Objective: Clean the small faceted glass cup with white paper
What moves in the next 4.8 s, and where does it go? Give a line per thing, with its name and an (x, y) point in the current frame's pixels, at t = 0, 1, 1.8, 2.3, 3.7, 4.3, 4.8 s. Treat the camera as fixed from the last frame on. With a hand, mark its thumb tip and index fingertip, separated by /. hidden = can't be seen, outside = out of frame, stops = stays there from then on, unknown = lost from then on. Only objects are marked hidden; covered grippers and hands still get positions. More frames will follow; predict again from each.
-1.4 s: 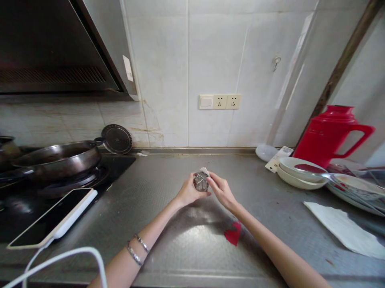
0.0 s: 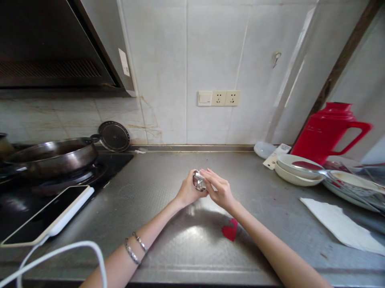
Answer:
small folded white paper: (200, 177) (203, 173) (198, 177) (201, 172) (196, 175) (197, 174) (196, 165)
left hand: (208, 193)/(201, 173) (211, 190)/(201, 173) (211, 192)/(203, 174) (211, 186)/(201, 174) (209, 185)/(204, 177) (209, 187)/(204, 177) (208, 178)/(205, 179)
right hand: (207, 182)/(198, 174) (209, 179)/(200, 173) (206, 186)/(197, 179) (208, 180)/(201, 173) (205, 182)/(198, 175) (206, 181)/(197, 175) (199, 191)/(199, 165)

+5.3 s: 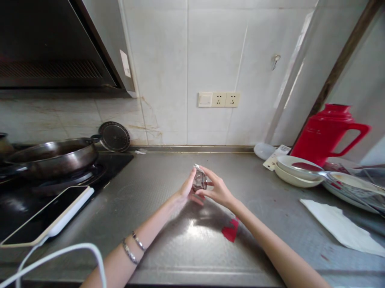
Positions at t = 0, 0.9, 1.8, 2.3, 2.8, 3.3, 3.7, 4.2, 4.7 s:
small faceted glass cup: (199, 181) (191, 178) (195, 182) (199, 187) (193, 180) (194, 184) (192, 180) (198, 184) (198, 185)
small folded white paper: (197, 167) (187, 175) (199, 179) (198, 174) (194, 183) (196, 178) (194, 182) (205, 172) (197, 176)
left hand: (195, 168)/(209, 182) (186, 171)/(200, 178) (189, 172)/(205, 186) (194, 174)/(210, 186) (185, 171)/(199, 182) (189, 173)/(203, 186) (185, 170)/(200, 179) (192, 171)/(205, 182) (194, 170)/(199, 188)
right hand: (197, 193)/(198, 168) (191, 202)/(187, 175) (207, 189)/(198, 179) (206, 182)/(196, 172) (201, 192)/(188, 186) (202, 187)/(190, 179) (203, 192)/(189, 185) (210, 178)/(204, 172) (207, 184)/(197, 178)

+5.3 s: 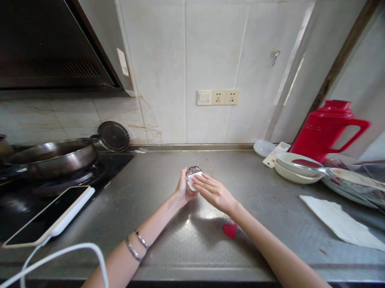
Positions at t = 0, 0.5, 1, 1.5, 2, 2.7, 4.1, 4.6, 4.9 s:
small faceted glass cup: (193, 177) (193, 178) (192, 179) (196, 178) (199, 183) hidden (191, 175) (196, 182) (196, 180)
small folded white paper: (192, 181) (194, 182) (199, 180) (207, 171) (200, 172) (192, 186) (187, 180) (198, 176) (201, 172)
left hand: (187, 168)/(197, 179) (190, 171)/(197, 177) (186, 172)/(195, 179) (187, 169)/(205, 177) (196, 170)/(201, 184) unknown
right hand: (201, 193)/(191, 188) (202, 194)/(193, 190) (204, 192)/(196, 188) (212, 176)/(208, 171) (207, 179)/(202, 173) (198, 197)/(190, 193) (192, 197)/(183, 182) (204, 182)/(198, 176) (208, 177)/(202, 174)

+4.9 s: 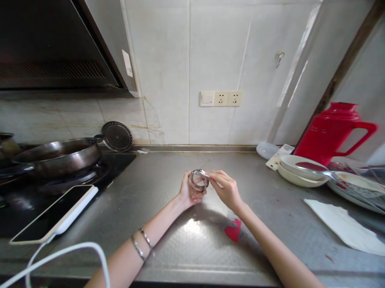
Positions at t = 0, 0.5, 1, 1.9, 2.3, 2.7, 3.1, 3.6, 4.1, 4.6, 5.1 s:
small faceted glass cup: (199, 181) (200, 185) (194, 177) (196, 179) (197, 177) (189, 171) (200, 178) (203, 181) (205, 183) (205, 178) (206, 174)
small folded white paper: (203, 174) (201, 173) (199, 179) (206, 172) (194, 181) (211, 166) (206, 165) (212, 175) hidden hidden hidden
left hand: (192, 171)/(208, 180) (195, 173)/(207, 185) (189, 168)/(202, 180) (190, 169)/(204, 180) (190, 171)/(199, 180) (183, 163)/(194, 167) (207, 184)/(201, 168) (209, 192)/(201, 172) (212, 195)/(203, 176) (212, 186)/(201, 170) (214, 183)/(203, 166)
right hand: (211, 179)/(204, 176) (207, 182)/(198, 175) (206, 190)/(196, 185) (210, 184)/(201, 179) (201, 191)/(191, 184) (215, 170)/(209, 169) (211, 164)/(208, 165) (209, 166)/(209, 169) (210, 167)/(198, 171) (213, 162)/(200, 166) (215, 163)/(205, 163)

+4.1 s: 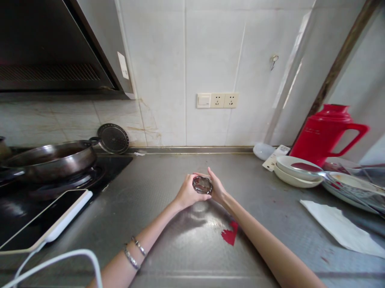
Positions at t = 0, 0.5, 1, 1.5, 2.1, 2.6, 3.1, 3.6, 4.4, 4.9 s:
small faceted glass cup: (202, 186) (201, 181) (202, 176) (204, 182) (200, 179) (208, 179) (205, 181) (199, 178) (204, 179) (196, 175)
left hand: (209, 197)/(200, 178) (209, 189)/(197, 173) (211, 185)/(200, 169) (210, 194)/(202, 172) (206, 187)/(196, 173) (210, 190)/(204, 172) (211, 193)/(202, 174) (206, 186)/(195, 174) (212, 191)/(203, 172) (206, 182)/(192, 168)
right hand: (207, 169)/(195, 173) (209, 165)/(197, 168) (211, 165)/(202, 166) (212, 163)/(200, 169) (207, 169)/(201, 167) (217, 165)/(206, 167) (214, 165)/(202, 169) (207, 172)/(203, 167) (212, 166)/(201, 169) (206, 171)/(200, 168)

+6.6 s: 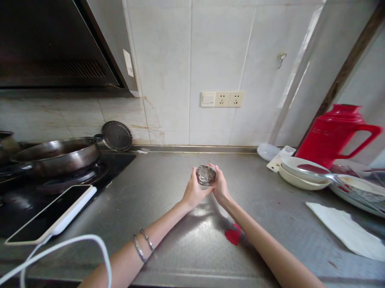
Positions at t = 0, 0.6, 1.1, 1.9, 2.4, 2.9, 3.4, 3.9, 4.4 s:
left hand: (213, 188)/(198, 168) (215, 193)/(207, 170) (213, 187)/(203, 170) (214, 189)/(204, 169) (214, 189)/(201, 173) (210, 185)/(196, 168) (214, 193)/(204, 171) (214, 189)/(200, 171) (213, 187)/(205, 169)
right hand: (216, 167)/(209, 164) (218, 165)/(208, 169) (215, 169)/(207, 168) (221, 166)/(211, 167) (216, 168)/(206, 168) (217, 169)/(208, 166) (219, 169)/(216, 174) (214, 169)/(206, 166) (221, 166)/(211, 166)

